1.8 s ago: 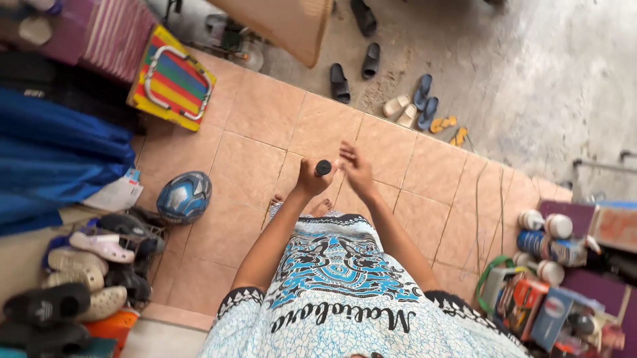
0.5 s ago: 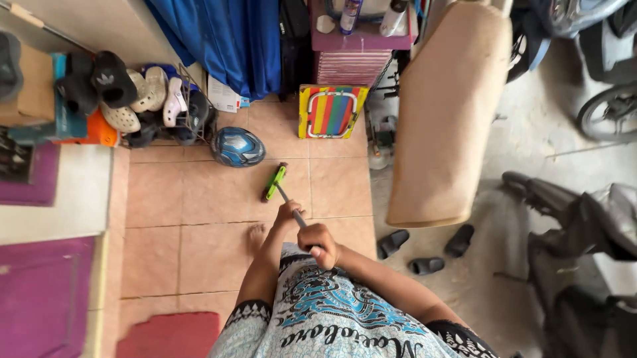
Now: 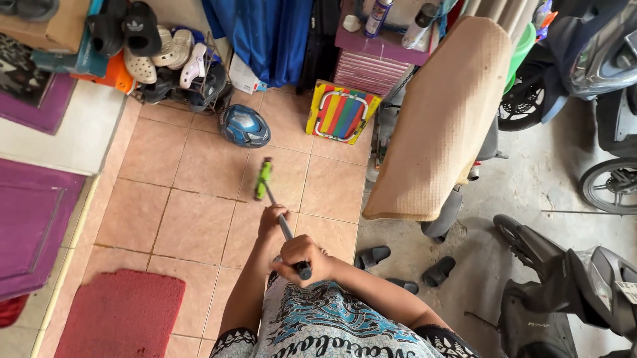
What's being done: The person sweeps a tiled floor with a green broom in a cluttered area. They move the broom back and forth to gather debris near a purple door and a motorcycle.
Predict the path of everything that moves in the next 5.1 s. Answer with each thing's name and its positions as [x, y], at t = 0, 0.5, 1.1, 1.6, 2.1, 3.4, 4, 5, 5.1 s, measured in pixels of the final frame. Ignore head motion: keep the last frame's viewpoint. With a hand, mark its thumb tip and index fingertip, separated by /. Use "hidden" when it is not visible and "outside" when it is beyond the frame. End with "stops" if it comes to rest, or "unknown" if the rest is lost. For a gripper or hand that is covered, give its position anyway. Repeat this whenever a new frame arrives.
green broom with grey handle: [274, 204] [246, 231] [243, 235] [257, 224] [283, 226] [321, 254] [262, 241] [228, 235] [218, 230]
left hand: [290, 211]/[285, 214] [281, 221]/[283, 227] [283, 242]/[274, 244] [289, 227]/[284, 229] [310, 228]/[304, 230] [339, 266]/[339, 261] [292, 236]/[291, 234] [259, 226]/[258, 225] [251, 225]/[248, 225]
right hand: [278, 267]/[303, 269] [264, 240]/[276, 253] [252, 256]/[269, 274] [278, 249]/[287, 262] [315, 253]/[324, 267] [294, 292]/[303, 300] [284, 289]/[290, 298] [247, 260]/[256, 271] [242, 259]/[248, 271]

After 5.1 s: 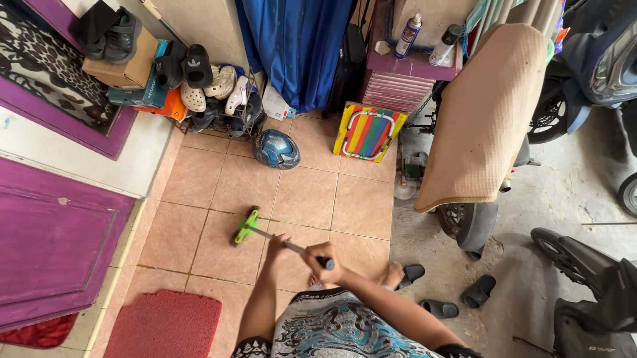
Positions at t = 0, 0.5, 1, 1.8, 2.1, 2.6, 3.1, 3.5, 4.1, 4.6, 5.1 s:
green broom with grey handle: [272, 237] [296, 243] [370, 241] [366, 257] [333, 249] [359, 251] [329, 234] [352, 238] [326, 248] [357, 265] [368, 262]
left hand: [296, 235]/[292, 236] [314, 243]/[310, 243] [387, 246]/[383, 247] [381, 260]/[377, 258] [351, 247]/[346, 247] [378, 258]/[377, 256] [345, 230]/[340, 235] [372, 243]/[366, 243] [345, 242]/[339, 244] [382, 263]/[376, 262] [380, 263]/[374, 263]
right hand: [306, 256]/[313, 267] [323, 266]/[339, 274] [385, 262]/[397, 269] [384, 264]/[404, 279] [377, 269]/[392, 281] [365, 261]/[375, 273] [371, 249]/[388, 259] [369, 249]/[388, 262] [364, 262]/[378, 273] [386, 269]/[399, 283] [384, 270]/[394, 285]

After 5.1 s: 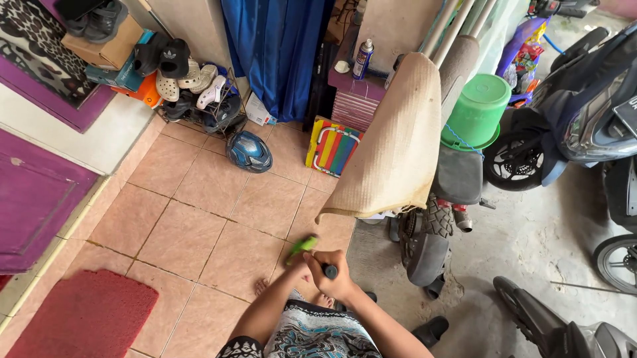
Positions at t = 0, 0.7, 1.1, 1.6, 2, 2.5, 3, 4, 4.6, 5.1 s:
green broom with grey handle: [308, 254] [277, 242] [301, 270] [237, 250] [277, 256] [259, 251] [267, 255] [263, 252] [302, 272] [234, 275]
left hand: [327, 260]/[322, 260] [305, 246]/[299, 246] [321, 284]/[319, 282] [266, 253]/[262, 255] [293, 277]/[300, 261] [285, 255]/[284, 254] [298, 258]/[300, 258] [293, 254]/[291, 258] [328, 293]/[329, 288] [272, 274]/[271, 271]
right hand: [308, 257]/[316, 273] [306, 259]/[312, 270] [283, 279]/[291, 294] [264, 272]/[274, 281] [267, 267]/[278, 282] [268, 281]/[283, 285] [302, 270]/[307, 280] [301, 269]/[302, 282] [290, 286]/[293, 300] [258, 309]/[265, 318]

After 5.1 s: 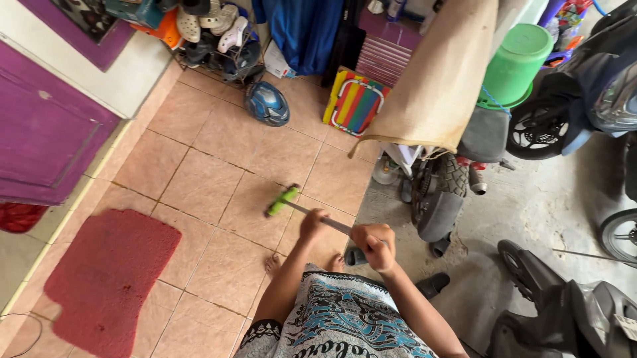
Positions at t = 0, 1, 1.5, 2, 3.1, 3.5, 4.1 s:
green broom with grey handle: [310, 213] [254, 221] [277, 210] [358, 207] [304, 196] [293, 199] [290, 197]
left hand: [330, 217]/[328, 214] [276, 224]/[274, 220] [302, 216]/[299, 219] [373, 226]/[368, 225] [323, 209]/[320, 210] [316, 208]/[311, 213] [306, 215]/[307, 215]
right hand: [370, 239]/[370, 249] [257, 246]/[271, 248] [329, 219]/[331, 232] [406, 215]/[406, 231] [345, 224]/[348, 230] [334, 226]/[334, 233] [331, 229]/[334, 239]

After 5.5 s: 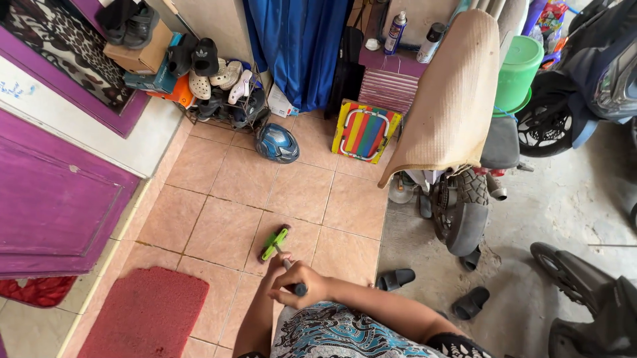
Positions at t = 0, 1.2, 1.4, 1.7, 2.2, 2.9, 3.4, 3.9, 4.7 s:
green broom with grey handle: [282, 255] [303, 252] [306, 246] [302, 241] [324, 239] [361, 225] [408, 244] [393, 252] [289, 247]
left hand: [298, 259]/[289, 261] [314, 256]/[307, 258] [315, 252]/[310, 255] [315, 247]/[308, 249] [333, 246]/[328, 246] [364, 244]/[358, 240] [404, 263]/[397, 259] [391, 263]/[388, 254] [305, 247]/[296, 242]
right hand: [274, 293]/[280, 299] [301, 272]/[321, 280] [306, 264]/[329, 272] [312, 259]/[332, 269] [336, 251]/[349, 261] [382, 238]/[392, 251] [391, 273]/[405, 284] [360, 287]/[367, 289] [312, 301]/[328, 301]

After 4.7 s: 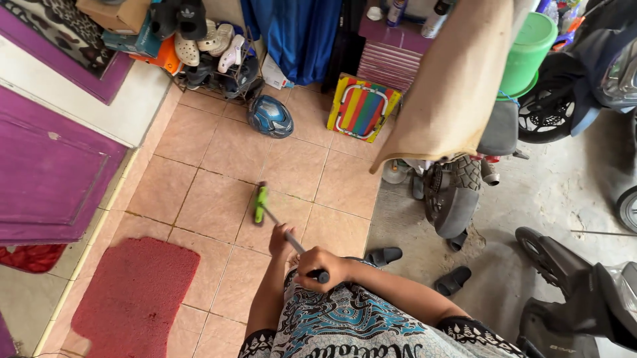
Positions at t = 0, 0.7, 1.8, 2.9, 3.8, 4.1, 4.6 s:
green broom with grey handle: [280, 226] [276, 225] [326, 222] [333, 216] [380, 212] [364, 212] [278, 223]
left hand: [297, 225]/[288, 220] [288, 237]/[290, 234] [337, 232]/[336, 229] [342, 228]/[338, 226] [385, 227]/[377, 224] [370, 225]/[362, 222] [301, 229]/[295, 229]
right hand: [300, 281]/[315, 281] [293, 242]/[296, 252] [303, 237]/[314, 248] [334, 233]/[342, 237] [376, 227]/[380, 236] [357, 231]/[368, 237] [285, 253]/[296, 255]

